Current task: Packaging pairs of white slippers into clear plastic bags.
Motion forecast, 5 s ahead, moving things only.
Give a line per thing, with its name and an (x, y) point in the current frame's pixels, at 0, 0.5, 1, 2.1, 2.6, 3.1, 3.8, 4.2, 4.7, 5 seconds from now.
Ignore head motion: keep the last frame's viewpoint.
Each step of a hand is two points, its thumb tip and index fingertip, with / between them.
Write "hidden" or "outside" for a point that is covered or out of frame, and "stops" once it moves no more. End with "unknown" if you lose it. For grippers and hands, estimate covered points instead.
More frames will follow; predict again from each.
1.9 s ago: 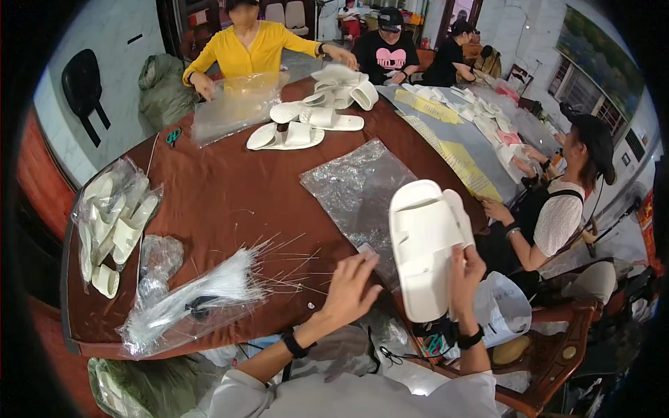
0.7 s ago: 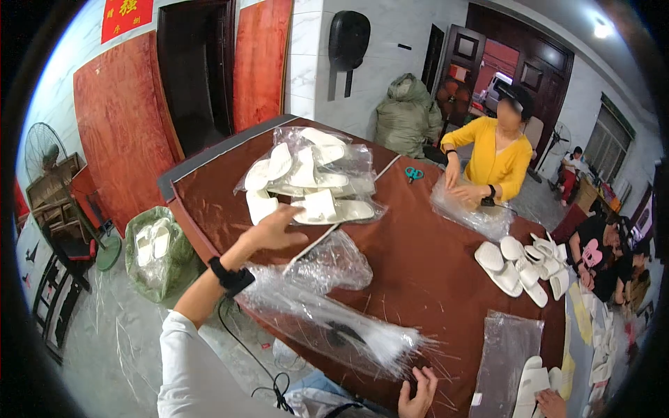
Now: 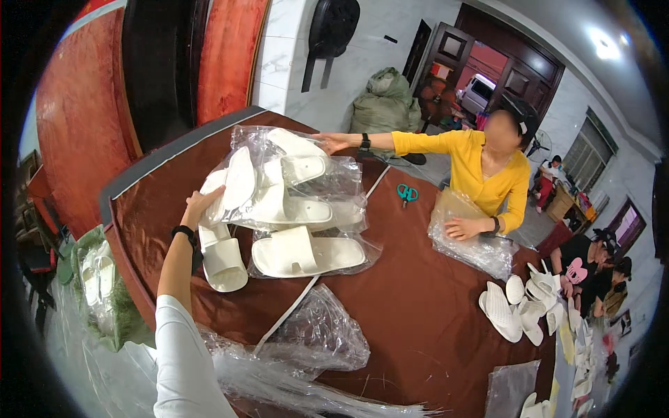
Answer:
bundle of white plastic ties: (298, 395) (298, 395) (298, 395) outside (322, 409) (308, 405) (302, 408) outside (297, 400) (312, 390)
crumpled clear plastic bag: (319, 329) (319, 329) (319, 329) (319, 329) (319, 329) (319, 329) (333, 380) (226, 329) (148, 374) (183, 351)
clear plastic bag: (314, 254) (394, 334) (464, 377) (477, 390) stops
white slipper: (308, 253) (391, 334) (466, 374) (480, 386) stops
white slipper: (298, 268) (369, 336) (441, 390) (456, 408) stops
bagged pair of white slippers: (227, 222) (294, 280) (374, 322) (390, 332) stops
bagged pair of white slippers: (298, 212) (386, 287) (473, 338) (482, 340) stops
bagged pair of white slippers: (293, 171) (383, 233) (426, 321) (433, 354) stops
left hand: (220, 190)/(197, 196) (301, 241)/(303, 246) (380, 309)/(359, 282) outside outside/(344, 417) outside outside/(347, 411) outside/(248, 394) (141, 407)/(123, 376) (178, 399)/(165, 365)
right hand: outside outside outside outside outside outside (392, 412)/(401, 407) outside (276, 404)/(282, 381) (310, 386)/(310, 375)

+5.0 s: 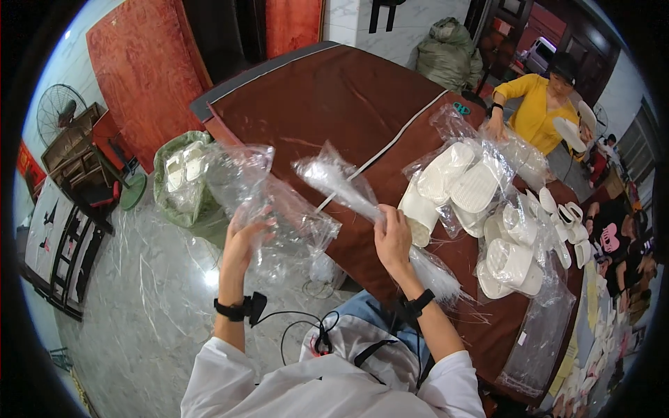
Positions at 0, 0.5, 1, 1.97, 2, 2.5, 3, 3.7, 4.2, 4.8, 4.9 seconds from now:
bundle of white plastic ties: (378, 217) (371, 222) (370, 229) (381, 235) (384, 236) (395, 247) (379, 240) stops
crumpled clear plastic bag: (267, 204) (325, 197) (329, 200) (304, 183) (305, 182) (312, 188) stops
clear plastic bag: (510, 269) (510, 269) (510, 269) (510, 269) (510, 269) (510, 269) (502, 268) (530, 256) (516, 209) (434, 205) (435, 223)
white slipper: (514, 264) (514, 264) (514, 264) (514, 264) (514, 264) (514, 264) (514, 264) (530, 258) (516, 283) (510, 275) (513, 275)
white slipper: (492, 281) (492, 281) (492, 281) (492, 281) (492, 281) (492, 281) (492, 281) (506, 266) (475, 273) stops
left hand: (260, 224)/(255, 198) (313, 199)/(296, 191) (318, 205)/(309, 199) (344, 217)/(343, 198) (352, 222)/(354, 203) (379, 244)/(380, 217) (489, 230)/(480, 226) (536, 213)/(537, 214) (499, 149)/(504, 151) (319, 115)/(339, 106) (329, 131)/(345, 122)
right hand: (377, 219)/(379, 206) (366, 230)/(367, 211) (368, 234)/(367, 214) (371, 262)/(377, 240) (376, 267)/(382, 248) (414, 296)/(433, 275) (481, 315)/(487, 307) (484, 321)/(489, 314) (488, 320)/(492, 315) (495, 290)/(500, 287) (500, 293)/(504, 291)

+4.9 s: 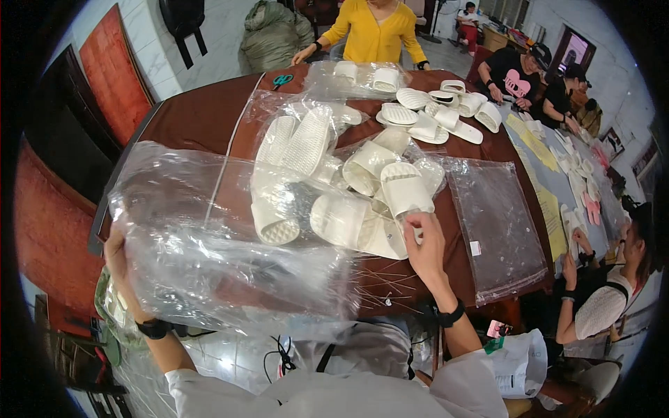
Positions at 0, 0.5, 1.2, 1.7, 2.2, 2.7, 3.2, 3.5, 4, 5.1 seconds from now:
clear plastic bag: (230, 240) (338, 295) (372, 285) (370, 291) (380, 286) (382, 287) (383, 263) (407, 253) (447, 268) (487, 231)
white slipper: (409, 199) (411, 213) stops
left hand: (124, 231)/(133, 211) (302, 222)/(314, 216) (348, 227)/(340, 221) (333, 220)/(327, 206) (387, 195)/(381, 184) (374, 184)/(372, 187) (414, 181)/(413, 180) (388, 192)/(386, 167) (393, 279)/(384, 268) (391, 270)/(390, 239)
right hand: (406, 225)/(409, 220) (419, 278)/(413, 279) (432, 214)/(427, 222) (434, 323)/(433, 321) (425, 346)/(432, 319) (444, 325)/(447, 324) (445, 300)/(446, 288) (477, 288)/(473, 291) (502, 288)/(499, 291) (531, 243)/(537, 237)

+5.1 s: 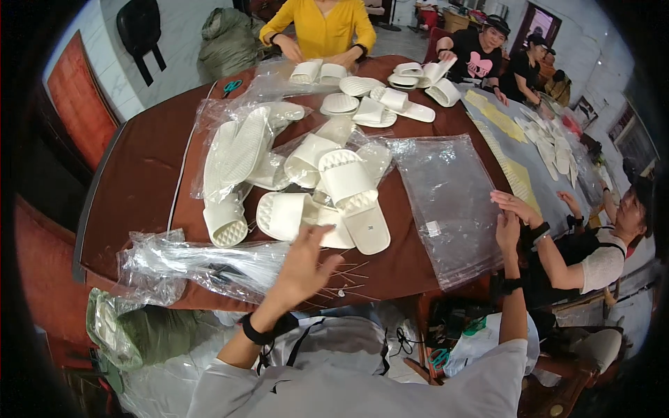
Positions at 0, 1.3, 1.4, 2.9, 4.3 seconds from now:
white slipper: (353, 199) (339, 245) (338, 246) stops
white slipper: (304, 219) (289, 266) stops
left hand: (336, 260)/(330, 229) (283, 274)/(272, 235) (283, 274)/(273, 236) (335, 289)/(337, 284) (327, 294)/(330, 290)
right hand: (498, 215)/(504, 208) (355, 289)/(372, 249) (355, 289)/(371, 251) (348, 291)/(350, 285) (345, 292)/(344, 286)

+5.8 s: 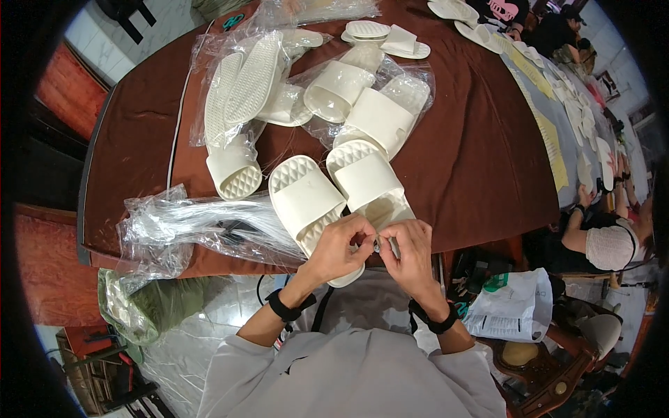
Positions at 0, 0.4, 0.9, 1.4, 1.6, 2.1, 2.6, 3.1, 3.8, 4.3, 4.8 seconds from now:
left hand: (370, 239)/(370, 236) (368, 242)/(367, 236) (369, 242)/(369, 235) (368, 235)/(373, 230) (363, 227)/(371, 207) (257, 278)/(268, 276) (273, 206)/(266, 195) (296, 193)/(290, 190) (315, 230)/(312, 222) (364, 237)/(363, 230) (357, 249)/(359, 241)
right hand: (382, 240)/(386, 235) (381, 240)/(385, 233) (382, 240)/(386, 233) (385, 238)/(389, 232) (395, 244)/(400, 239) (385, 235)/(389, 221) (349, 218)/(358, 196) (361, 225)/(363, 211) (384, 205)/(394, 204) (364, 263)/(372, 262) (363, 227)/(370, 225)

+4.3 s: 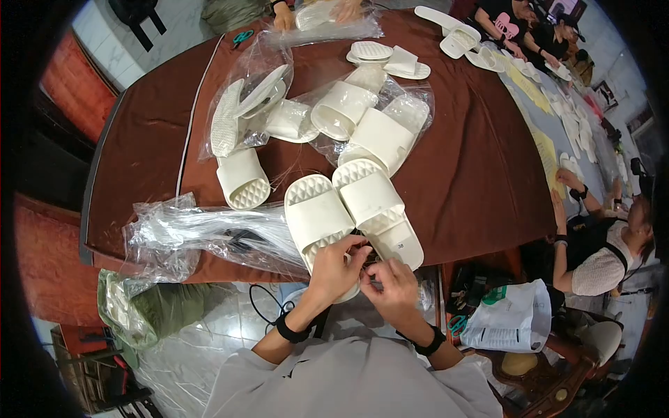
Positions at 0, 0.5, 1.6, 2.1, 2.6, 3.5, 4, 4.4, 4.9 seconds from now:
left hand: (366, 248)/(365, 242) (359, 260)/(361, 252) (353, 261)/(357, 257) (371, 240)/(372, 239) (371, 237)/(372, 242) (372, 238)/(373, 244) (373, 237)/(374, 242) (375, 238)/(376, 242) (300, 239)/(309, 232)
right hand: (365, 274)/(373, 273) (365, 239)/(371, 238) (377, 234)/(383, 229) (377, 248)/(378, 241) (381, 254)/(387, 249) (376, 253)/(383, 251) (380, 251)/(386, 248) (381, 250)/(387, 246) (375, 242)/(388, 224)

